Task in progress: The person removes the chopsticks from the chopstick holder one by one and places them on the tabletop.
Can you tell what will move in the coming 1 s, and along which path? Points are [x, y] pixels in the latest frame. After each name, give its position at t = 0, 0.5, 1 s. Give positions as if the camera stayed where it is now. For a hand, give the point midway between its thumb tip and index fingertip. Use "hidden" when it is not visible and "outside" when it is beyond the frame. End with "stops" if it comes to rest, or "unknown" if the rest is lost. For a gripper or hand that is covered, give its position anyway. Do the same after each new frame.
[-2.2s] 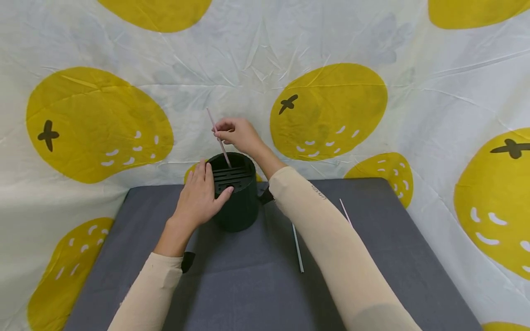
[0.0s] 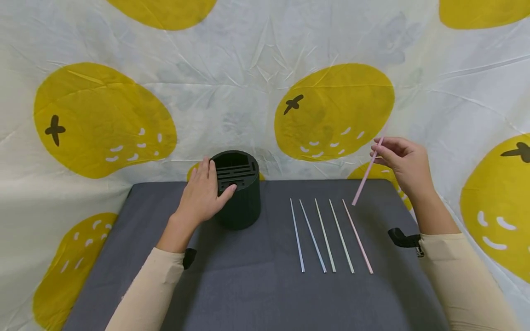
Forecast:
pink chopstick: hidden [378, 197] [374, 222]

